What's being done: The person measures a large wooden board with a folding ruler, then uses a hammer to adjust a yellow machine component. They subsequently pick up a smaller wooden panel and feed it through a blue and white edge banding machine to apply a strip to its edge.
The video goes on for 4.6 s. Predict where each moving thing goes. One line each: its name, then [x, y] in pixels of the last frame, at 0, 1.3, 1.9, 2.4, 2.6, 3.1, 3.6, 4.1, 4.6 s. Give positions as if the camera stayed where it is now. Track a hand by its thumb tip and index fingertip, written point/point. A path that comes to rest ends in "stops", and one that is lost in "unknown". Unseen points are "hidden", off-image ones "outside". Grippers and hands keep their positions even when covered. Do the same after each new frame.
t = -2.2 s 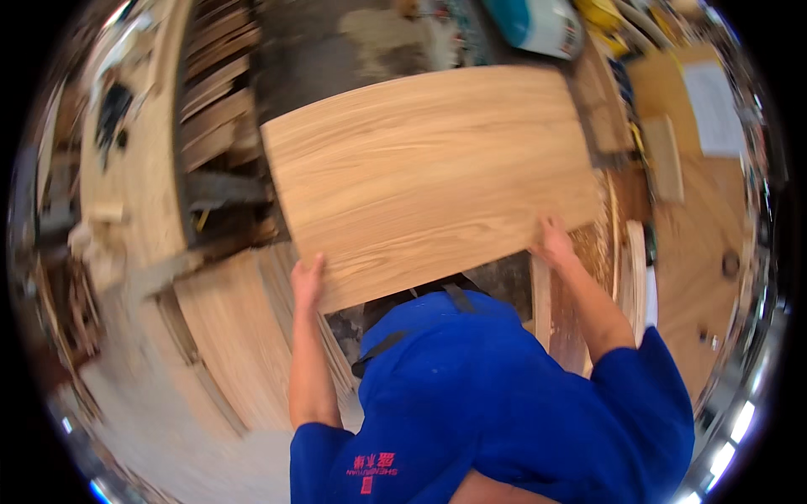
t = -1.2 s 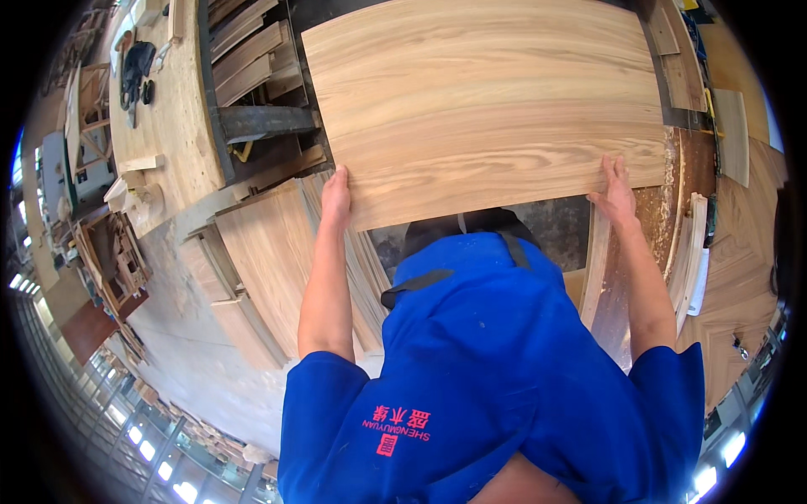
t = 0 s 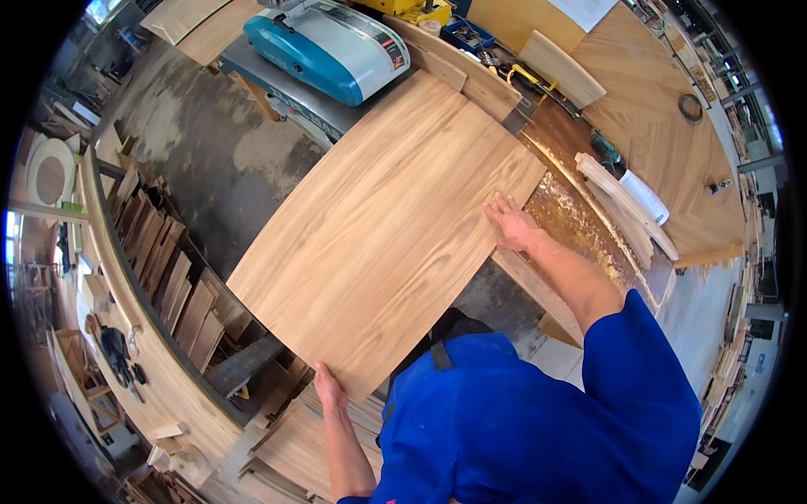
large rectangular wooden panel: [385, 229] [340, 202] [316, 187] [295, 173] [285, 165] [272, 153] [270, 143] [257, 137] [249, 123]
left hand: [318, 362]/[329, 357] [296, 319]/[260, 326] [352, 283]/[323, 256] [303, 276]/[276, 247] [298, 281]/[270, 254] [283, 261]/[252, 240] [225, 257]/[227, 260] [203, 241]/[216, 242] [195, 224]/[208, 228]
right hand: [503, 247]/[486, 204] [459, 195]/[437, 157] [432, 171]/[412, 136] [426, 194]/[422, 156] [427, 195]/[426, 159] [424, 196]/[430, 160] [415, 201]/[427, 166] [403, 198]/[420, 170] [400, 193]/[421, 172]

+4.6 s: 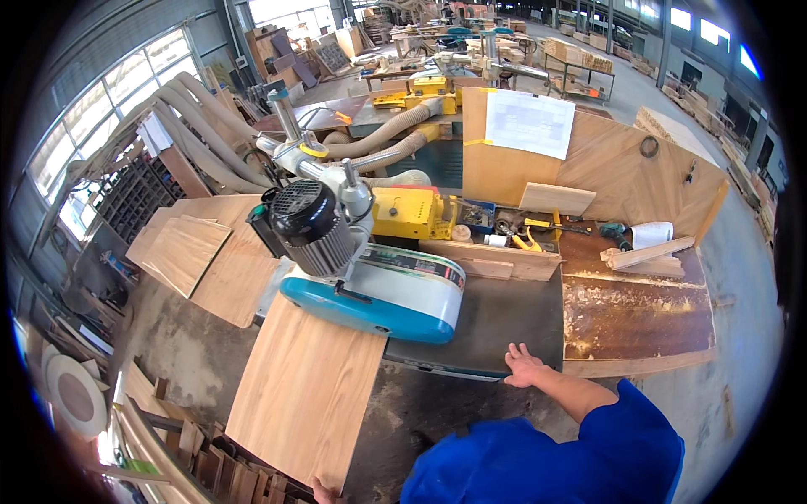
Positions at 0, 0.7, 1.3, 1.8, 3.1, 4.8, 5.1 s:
large rectangular wooden panel: [315, 372] [291, 362] [275, 345] [262, 343] [329, 377] [547, 360] [536, 360]
left hand: [312, 477]/[324, 475] [290, 461]/[305, 460] [263, 438]/[270, 440] [254, 436]/[261, 438] [340, 466]/[344, 469] [471, 408]/[463, 414] [452, 407]/[446, 414]
right hand: [507, 381]/[510, 354] [473, 398]/[486, 376] [490, 439]/[499, 434] [468, 433]/[475, 427] [441, 407]/[445, 414] [651, 387]/[648, 393] [642, 388]/[637, 395]

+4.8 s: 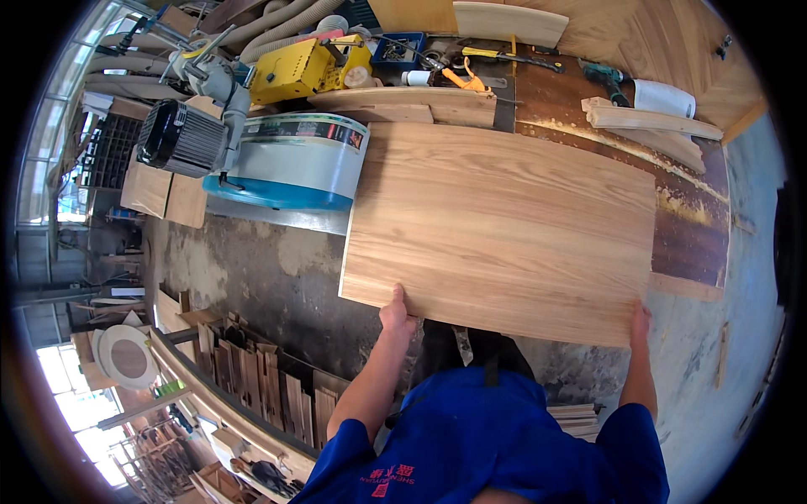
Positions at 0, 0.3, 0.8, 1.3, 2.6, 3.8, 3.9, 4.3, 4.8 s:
large rectangular wooden panel: [502, 229] [488, 228] [463, 223] [443, 219] [382, 222] [325, 213] [320, 213] [300, 211] [287, 208]
left hand: [398, 284]/[397, 288] [380, 281]/[381, 286] [353, 271]/[353, 277] [350, 289]/[361, 297] [373, 331]/[376, 338] [356, 333]/[361, 336] [354, 331]/[358, 334] [345, 319]/[350, 321] [354, 296]/[360, 298]
right hand: [637, 299]/[634, 304] [626, 296]/[620, 301] [602, 290]/[600, 298] [578, 279]/[582, 292] [508, 283]/[515, 253] [446, 271]/[443, 243] [440, 270]/[438, 242] [416, 266]/[415, 238] [389, 253]/[392, 230]

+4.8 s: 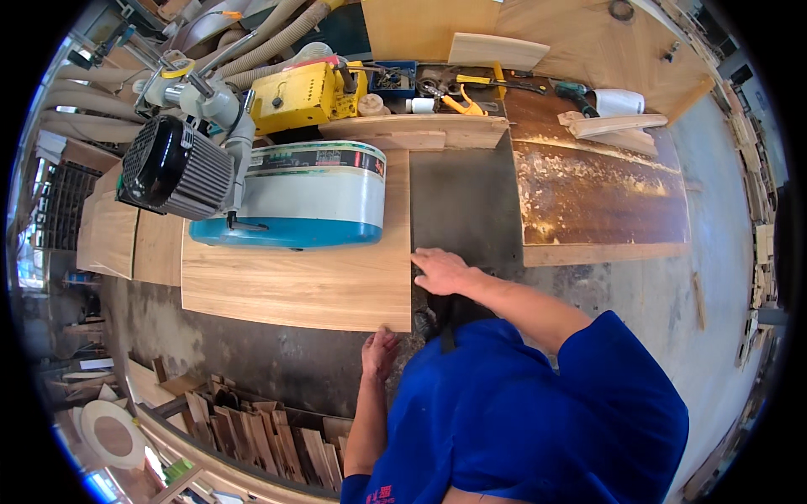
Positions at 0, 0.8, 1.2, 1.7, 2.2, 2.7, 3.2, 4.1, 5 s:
large rectangular wooden panel: [295, 249] [260, 313] [262, 324] [259, 331] [231, 312] [196, 260] [180, 252] [177, 250] [278, 297]
left hand: [380, 329]/[384, 331] [338, 329]/[345, 327] [316, 331]/[326, 327] [291, 334]/[299, 329] [267, 322]/[275, 323] [256, 301]/[264, 310] [241, 295]/[249, 303] [218, 313]/[215, 316] [364, 367]/[348, 364]
right hand: [422, 278]/[417, 255] [421, 133]/[426, 124] [421, 133]/[426, 123] [421, 133]/[426, 121] [424, 134]/[429, 124] [449, 169]/[447, 139] [468, 273]/[471, 244] [454, 277]/[463, 249] [413, 318]/[424, 314]

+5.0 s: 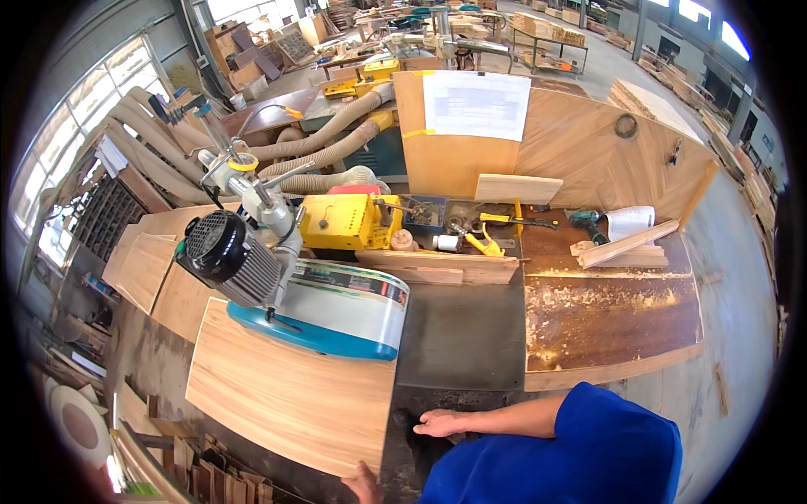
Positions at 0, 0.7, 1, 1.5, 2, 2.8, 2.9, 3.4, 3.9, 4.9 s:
large rectangular wooden panel: [293, 388] [401, 410] [420, 423] [452, 429] [461, 407] [434, 418] [427, 418] [402, 427] [380, 427] [337, 411]
left hand: [361, 465]/[346, 460] [323, 483]/[332, 474] [343, 502]/[345, 495] outside [509, 486]/[513, 473] [485, 474]/[485, 466] [484, 473]/[484, 465] outside outside outside
right hand: [415, 429]/[427, 427] [521, 417]/[515, 423] [546, 404]/[542, 409] [532, 362]/[525, 339] [513, 322]/[501, 302] [479, 312]/[466, 293] [476, 311]/[464, 291] [501, 351]/[487, 331] [479, 349]/[462, 326] [454, 362]/[442, 332]

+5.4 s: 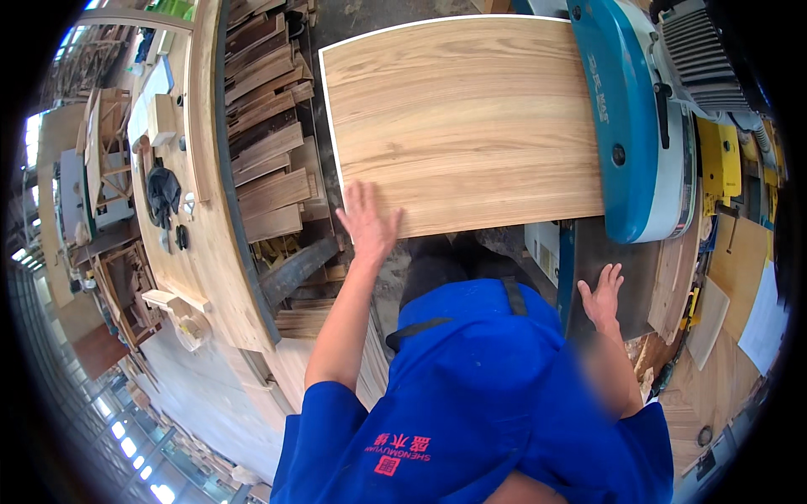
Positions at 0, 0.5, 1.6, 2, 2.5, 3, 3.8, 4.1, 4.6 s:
large rectangular wooden panel: [498, 123] [480, 95] [465, 45] [466, 19] [463, 1] [448, 30] [490, 119] [517, 160] [549, 228]
left hand: [396, 211]/[365, 184] [425, 189]/[412, 149] [337, 69]/[342, 79] [331, 49]/[335, 60] [326, 35]/[329, 46] [345, 120]/[357, 125] [341, 204]/[352, 201] [416, 263]/[421, 259] [439, 246]/[433, 262]
right hand: [583, 285]/[610, 265] [579, 279]/[607, 267] [569, 264]/[596, 269] [565, 262]/[593, 265] [564, 262]/[591, 262] [464, 185]/[478, 180] [527, 266]/[517, 263] [477, 288]/[468, 279] [503, 340]/[495, 331]

